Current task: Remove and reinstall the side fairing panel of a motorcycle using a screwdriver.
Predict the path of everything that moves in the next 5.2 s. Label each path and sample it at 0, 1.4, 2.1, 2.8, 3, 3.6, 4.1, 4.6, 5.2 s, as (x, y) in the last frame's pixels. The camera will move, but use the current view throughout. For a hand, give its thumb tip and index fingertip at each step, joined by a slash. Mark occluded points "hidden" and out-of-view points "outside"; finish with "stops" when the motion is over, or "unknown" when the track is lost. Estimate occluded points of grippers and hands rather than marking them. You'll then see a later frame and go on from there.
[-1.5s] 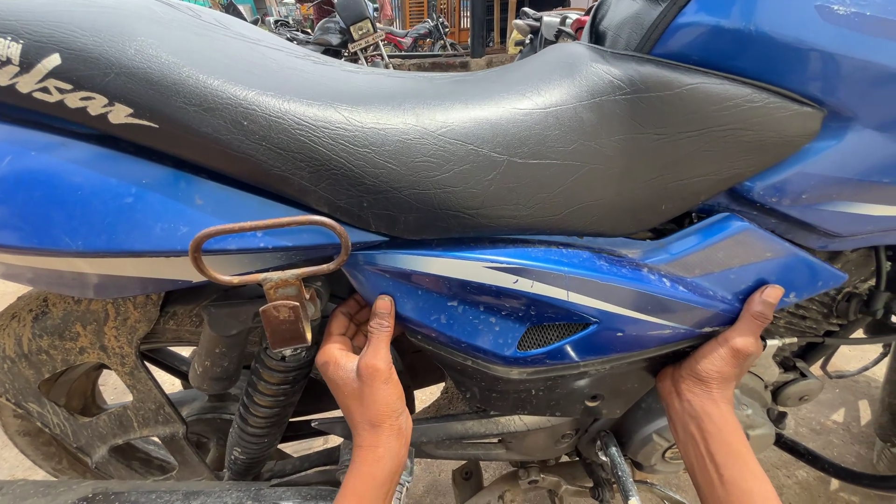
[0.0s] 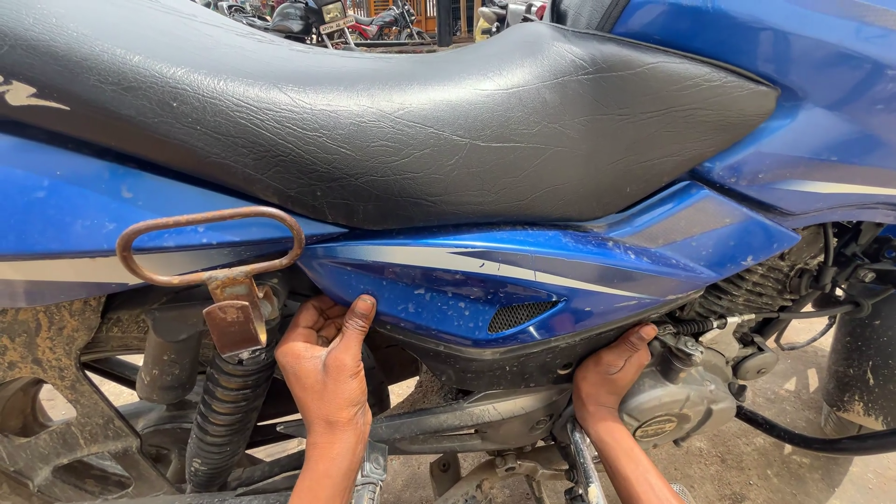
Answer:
left hand: (369, 296)/(357, 296) (352, 297)/(339, 284) (317, 292)/(322, 266) (317, 290)/(327, 269) (318, 285)/(326, 265) (328, 294)/(323, 276) (333, 288)/(330, 270) (322, 289)/(345, 281) (317, 296)/(348, 276)
right hand: (649, 327)/(603, 318) (721, 294)/(686, 266) (711, 294)/(677, 265) (703, 292)/(675, 271) (703, 295)/(673, 270) (707, 293)/(675, 269) (715, 298)/(682, 272) (708, 296)/(682, 276) (716, 287)/(679, 259)

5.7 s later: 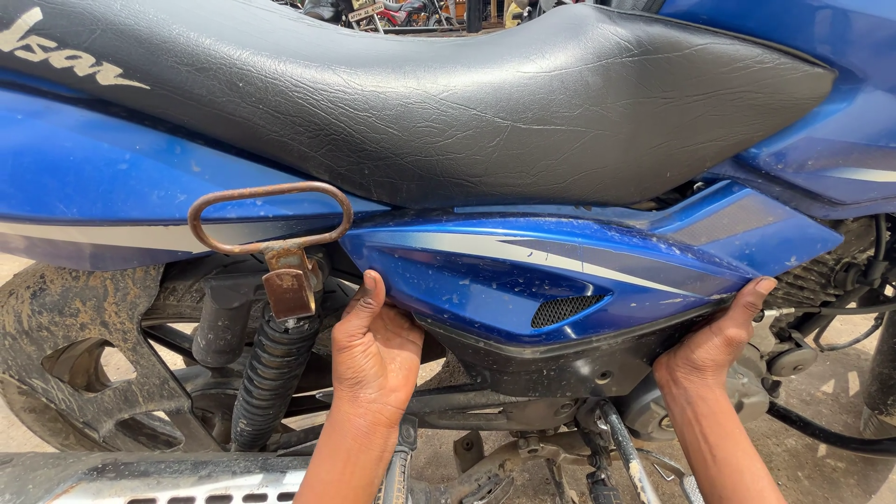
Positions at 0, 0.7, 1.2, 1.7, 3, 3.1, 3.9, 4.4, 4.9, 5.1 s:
blue and black side fairing panel: (585, 284) (579, 281) (577, 280) (575, 286) (540, 276) (537, 280) (534, 281) (530, 285) (556, 285) (558, 285)
left hand: (370, 276)/(390, 259) (388, 274)/(386, 269) (385, 273)/(371, 283) (374, 273)/(369, 277) (376, 274)/(383, 286) (377, 273)/(381, 288) (395, 288)/(383, 287) (389, 290)/(377, 289) (365, 277)/(351, 269) (353, 266)/(352, 275)
right hand: (769, 287)/(726, 258) (773, 283)/(731, 256) (768, 288)/(725, 258) (762, 300)/(727, 277) (585, 368)/(612, 320) (582, 368)/(612, 323) (577, 372)/(605, 337) (579, 370)/(615, 352) (505, 316)/(531, 243) (468, 319)/(507, 227)

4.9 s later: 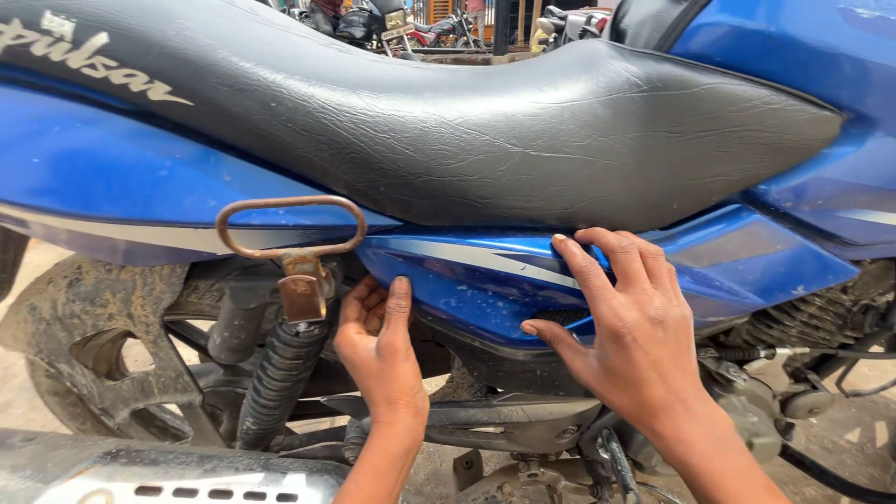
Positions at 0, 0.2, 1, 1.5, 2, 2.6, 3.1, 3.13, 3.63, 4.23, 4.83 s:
blue and black side fairing panel: (585, 294) (586, 294) (583, 293) (591, 292) (577, 287) (581, 290) (595, 300) (595, 299) (591, 295) (598, 302) (645, 341)
left hand: (401, 279)/(385, 272) (389, 268)/(386, 277) (443, 296)/(428, 303) (443, 291)/(429, 302) (382, 265)/(377, 262) (384, 262)/(367, 253) (376, 266)/(364, 252) (375, 266)/(367, 252) (374, 276)/(390, 267) (400, 283)/(403, 268) (417, 296)/(421, 289)
right hand: (535, 322)/(563, 252) (498, 323)/(540, 236) (649, 336)/(690, 279) (848, 279)/(761, 292) (810, 296)/(798, 331) (782, 293)/(725, 276) (806, 309)/(754, 299) (806, 306)/(753, 299) (785, 310)/(732, 287) (801, 324)/(750, 288) outside/(832, 351)

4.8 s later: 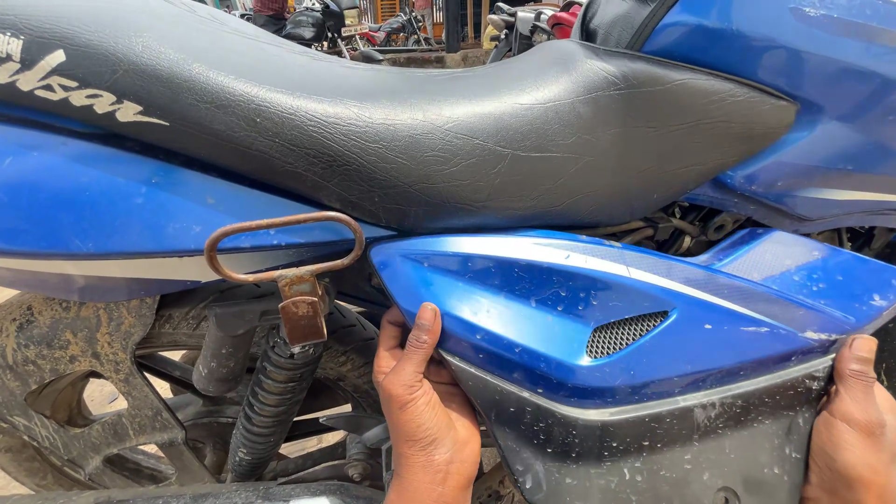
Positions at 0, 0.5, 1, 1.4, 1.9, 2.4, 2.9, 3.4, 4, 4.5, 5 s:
blue and black side fairing panel: (644, 333) (672, 336) (817, 393) (801, 397) (707, 318) (616, 312) (621, 309) (621, 309) (601, 301) (594, 299) (602, 307)
left hand: (422, 309)/(422, 300) (413, 325)/(410, 285) outside outside (558, 393)/(517, 363) (442, 312)/(426, 295) (453, 295)/(435, 283) (447, 298)/(429, 287) (453, 302)/(429, 282) (448, 300)/(424, 283) (441, 303)/(422, 293)
right hand: (869, 339)/(805, 326) outside/(883, 293) outside/(874, 235) outside outside/(866, 213) (816, 246)/(762, 232) (806, 252)/(754, 247) (802, 248)/(755, 247) (787, 284)/(735, 259) (770, 268)/(723, 255) (774, 250)/(722, 248)

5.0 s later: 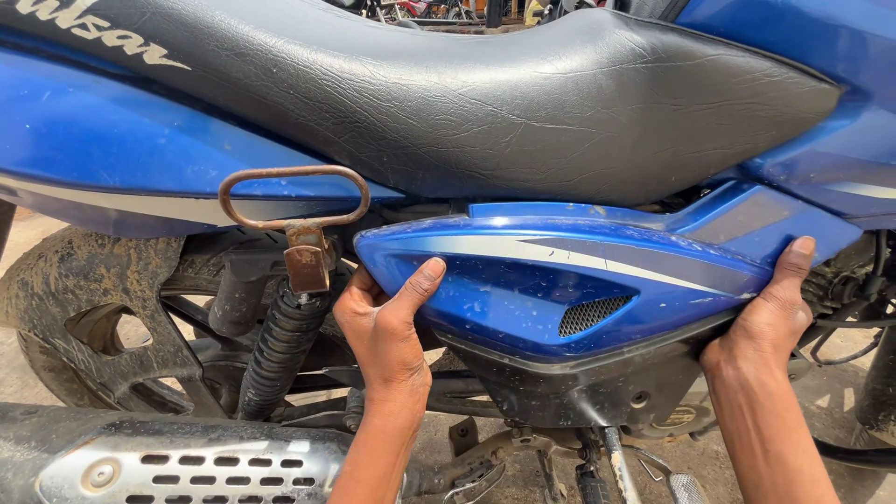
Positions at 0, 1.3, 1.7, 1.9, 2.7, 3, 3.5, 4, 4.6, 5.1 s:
blue and black side fairing panel: (612, 290) (636, 297) (632, 303) (621, 307) (599, 282) (605, 282) (605, 283) (612, 288) stops
left hand: (439, 268)/(421, 257) (458, 254)/(431, 249) (448, 245)/(419, 238) (432, 240)/(403, 232) (441, 251)/(410, 235) (447, 256)/(422, 251) (432, 250)/(422, 249) (434, 245)/(424, 247) (408, 259)/(414, 254) (404, 261)/(421, 265)
right hand: (816, 245)/(756, 242) (846, 256)/(794, 251) (836, 252)/(789, 250) (818, 254)/(776, 258) (797, 264)/(751, 248) (795, 258)/(753, 251) (825, 253)/(785, 243) (838, 254)/(798, 242) (835, 261)/(788, 239) (810, 264)/(769, 228)

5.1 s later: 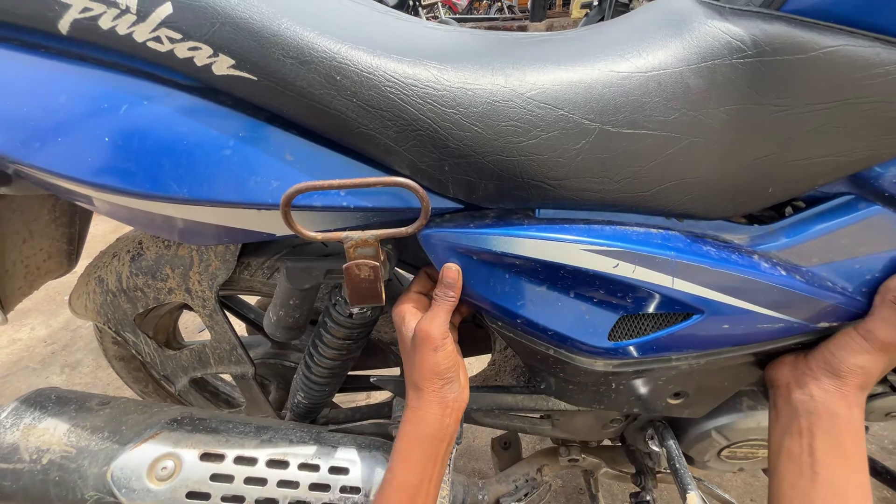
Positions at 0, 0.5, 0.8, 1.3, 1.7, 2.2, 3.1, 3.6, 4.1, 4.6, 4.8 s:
blue and black side fairing panel: (672, 295) (686, 299) (686, 300) (676, 299) (656, 291) (643, 290) (644, 288) (636, 290) (635, 287) (631, 294) (626, 289)
left hand: (449, 266)/(464, 269) (455, 274)/(469, 275) (446, 270)/(462, 272) (453, 270)/(467, 275) (442, 265)/(454, 272) (457, 263)/(443, 269) (501, 269)/(432, 270) (574, 356)/(455, 290) (552, 351)/(455, 289) stops
right hand: outside/(858, 236) outside/(875, 234) outside/(873, 239) outside/(845, 248) (875, 281)/(846, 246) (860, 282)/(842, 244) outside/(850, 262) outside/(855, 256) outside/(856, 248) outside outside

